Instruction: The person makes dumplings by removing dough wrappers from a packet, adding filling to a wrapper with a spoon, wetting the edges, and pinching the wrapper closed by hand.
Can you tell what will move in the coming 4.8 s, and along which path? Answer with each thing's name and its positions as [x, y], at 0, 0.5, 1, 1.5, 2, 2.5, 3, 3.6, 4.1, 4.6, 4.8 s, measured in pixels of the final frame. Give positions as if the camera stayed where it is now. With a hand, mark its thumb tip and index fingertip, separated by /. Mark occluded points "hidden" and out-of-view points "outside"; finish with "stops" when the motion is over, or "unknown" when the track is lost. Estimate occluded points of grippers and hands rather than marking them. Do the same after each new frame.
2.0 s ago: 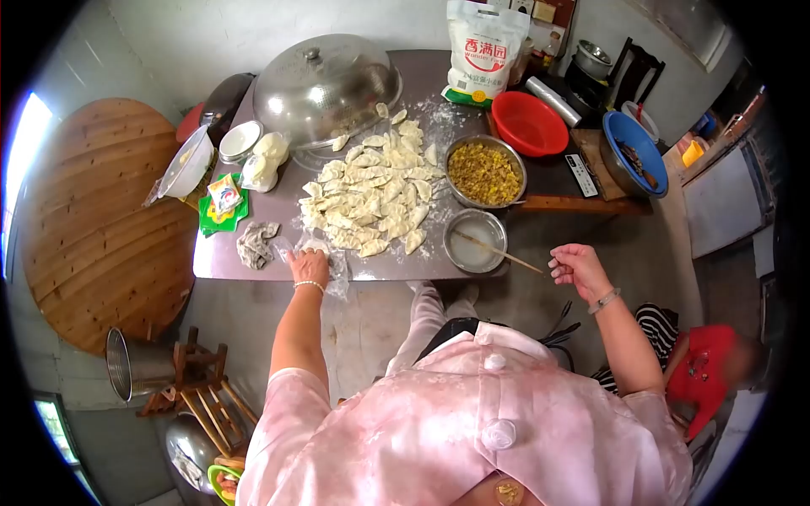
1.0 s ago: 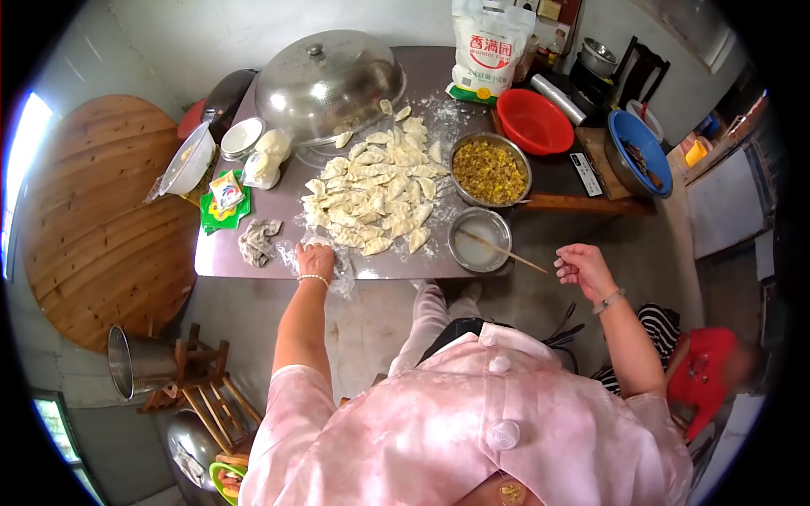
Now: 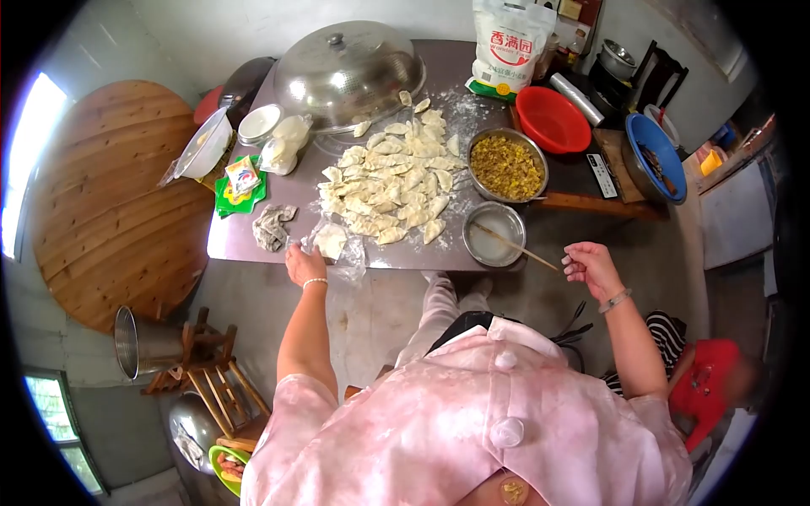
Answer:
clear plastic wrapper packet: [342, 253] [340, 252] [375, 233] [484, 224] [513, 215] [493, 217] [459, 222] [322, 235] [260, 210] [274, 196] [274, 196]
round dough wrapper: [330, 240] [330, 241] [367, 209] [487, 217] [525, 212] [530, 208] [517, 228] [513, 256] [515, 252] [536, 238] [521, 249]
left hand: [316, 248]/[299, 243] [314, 253]/[313, 257] [340, 226]/[338, 222] [454, 236]/[458, 224] [476, 224]/[470, 212] [444, 204]/[446, 203] [406, 195]/[408, 202] [299, 250]/[301, 250] [251, 222]/[254, 234] [440, 223]/[456, 228] [479, 216]/[513, 226]
right hand: [572, 252]/[567, 251] [568, 245]/[562, 245] [497, 244]/[491, 240] [469, 231]/[470, 210] [510, 209]/[501, 214] [530, 207]/[518, 202] [525, 220]/[514, 217] [518, 235]/[507, 236] [516, 231]/[505, 232] [524, 223]/[516, 227] [504, 243]/[500, 242]

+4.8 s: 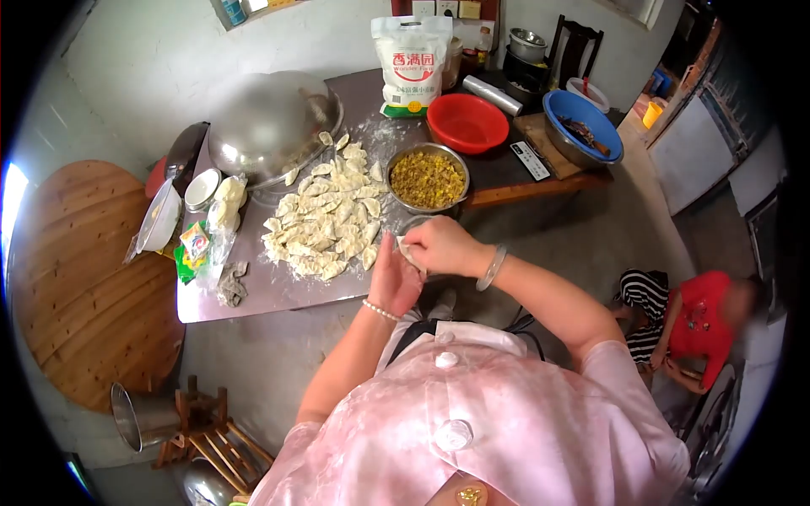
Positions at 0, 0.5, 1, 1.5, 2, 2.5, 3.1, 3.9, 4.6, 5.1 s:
round dough wrapper: [409, 252] [400, 249] [412, 256] [437, 227] [393, 256] [369, 268] [376, 263] [401, 246] [384, 242] [393, 253]
wooden chopstick: [475, 254] [475, 254] [475, 254] [475, 254] [475, 254] [442, 247] [455, 246] [449, 247] [470, 241] [458, 243]
left hand: [386, 232]/[425, 233] [372, 231]/[409, 216] [391, 234]/[416, 218] [381, 240]/[406, 238] [370, 240]/[398, 228] [351, 255]/[368, 241] [347, 251]/[375, 237] [381, 237]/[400, 220] [360, 232]/[382, 215] [385, 254]/[393, 228]
right hand: [413, 250]/[411, 251] [418, 274]/[411, 267] [428, 239]/[429, 241] [435, 219]/[437, 225] [452, 218]/[450, 217] [466, 259]/[466, 244] [483, 249]/[465, 246] [487, 264]/[471, 255] [501, 254]/[488, 247] [482, 251]/[470, 246]

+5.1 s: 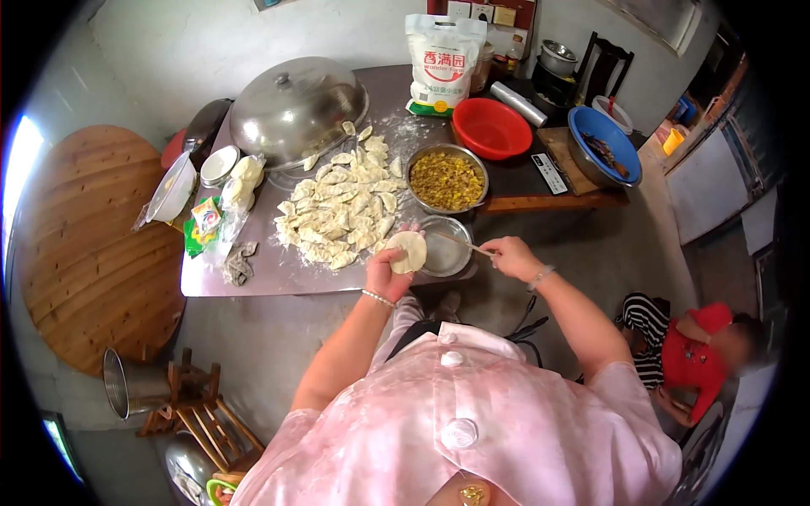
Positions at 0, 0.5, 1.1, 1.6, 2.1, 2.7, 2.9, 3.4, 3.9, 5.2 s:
wooden chopstick: [473, 248] [453, 252] [435, 263] [464, 253] [468, 251] [440, 268] [446, 262] [457, 260] [449, 240] [445, 239]
left hand: [398, 250]/[408, 225] [413, 255]/[424, 225] [376, 231]/[418, 219] [359, 238]/[399, 224] [358, 233]/[400, 219] [365, 227]/[412, 213] [363, 226]/[412, 213] [364, 223]/[412, 210] [357, 234]/[404, 222] [371, 236]/[417, 228]
right hand: [495, 259]/[483, 252] [488, 274]/[475, 262] [476, 283]/[463, 270] [490, 262]/[481, 257] [495, 266]/[483, 255] [485, 279]/[472, 268] [488, 275]/[476, 265] [499, 277]/[486, 264] [472, 255]/[458, 246] [478, 249]/[470, 243]

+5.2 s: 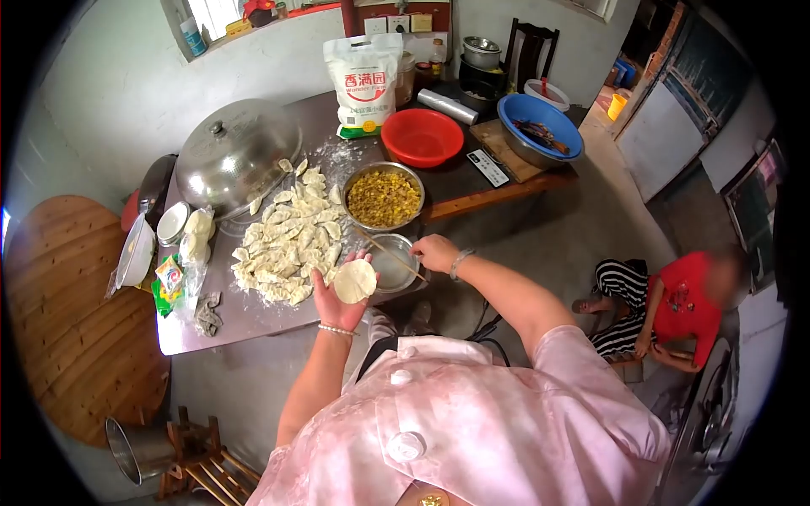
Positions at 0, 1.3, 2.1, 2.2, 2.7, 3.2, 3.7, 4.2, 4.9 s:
round dough wrapper: [354, 281] [356, 279] [349, 279] [346, 278] [344, 280] [345, 279] [349, 277] [348, 261] [356, 261]
metal spoon: [411, 219] [411, 219] [408, 219] [406, 219] [389, 220] [390, 216] [399, 211] [376, 234] [377, 251]
left hand: [312, 269]/[354, 252] [314, 266]/[355, 249] [308, 267]/[346, 250] [306, 267]/[344, 250] [305, 270]/[342, 253] [306, 269]/[343, 252] [309, 266]/[346, 250] [311, 253]/[345, 236] [321, 250]/[352, 233]
right hand: [422, 258]/[413, 254] [507, 205]/[509, 201] [412, 209]/[412, 216] [414, 208]/[414, 217] [397, 214]/[394, 211] [408, 210]/[403, 212] [417, 208]/[414, 208] [411, 226]/[405, 228] [410, 251]/[400, 245]

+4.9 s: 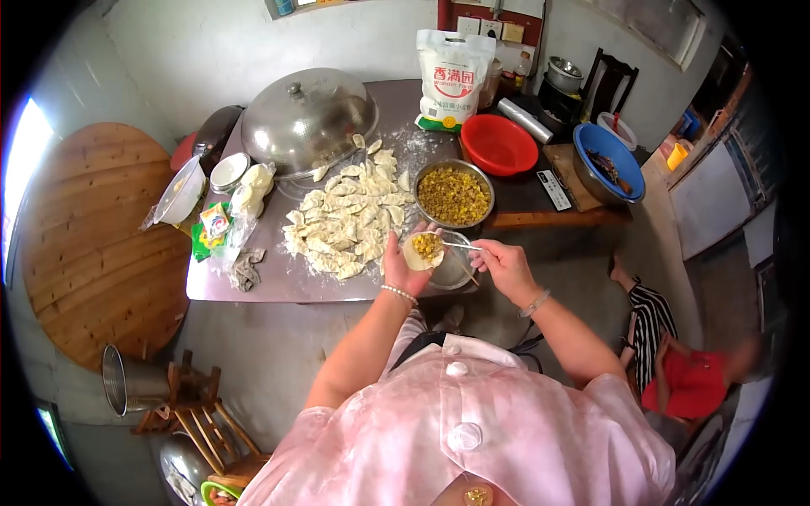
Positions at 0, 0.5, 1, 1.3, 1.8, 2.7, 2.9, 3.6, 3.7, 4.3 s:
round dough wrapper: [423, 250] [423, 251] [421, 253] [422, 252] [416, 255] [430, 251] [442, 253] [445, 261] stops
metal spoon: [454, 245] [457, 242] [457, 237] [457, 234] [473, 223] [482, 221] stops
left hand: [391, 232]/[425, 223] [391, 233]/[425, 223] [392, 233]/[423, 224] [391, 234]/[424, 225] [385, 236]/[419, 227] [399, 229]/[436, 221] [408, 231]/[447, 224] [427, 244]/[451, 232] [429, 245]/[450, 232] [436, 247]/[454, 231]

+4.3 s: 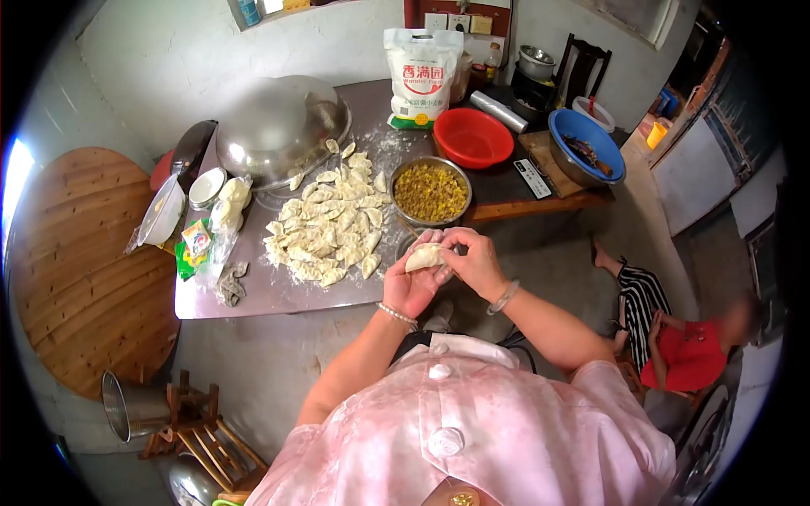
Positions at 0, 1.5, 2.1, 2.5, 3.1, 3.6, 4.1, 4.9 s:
round dough wrapper: [425, 257] [434, 256] [439, 260] [440, 261] [448, 264] [443, 267] [448, 264] [450, 269]
left hand: [412, 247]/[430, 229] [431, 254]/[429, 247] [441, 260]/[439, 252] [449, 262]/[443, 252] [448, 260]/[448, 257] [451, 268]/[449, 261] [458, 265]/[450, 244] [454, 273]/[451, 263]
right hand: [445, 250]/[448, 246] [453, 256]/[453, 241] [453, 259]/[455, 259] [454, 259]/[454, 259] [462, 261]/[464, 258] [457, 263]/[460, 261] [464, 260]/[465, 258] [463, 262]/[464, 256]

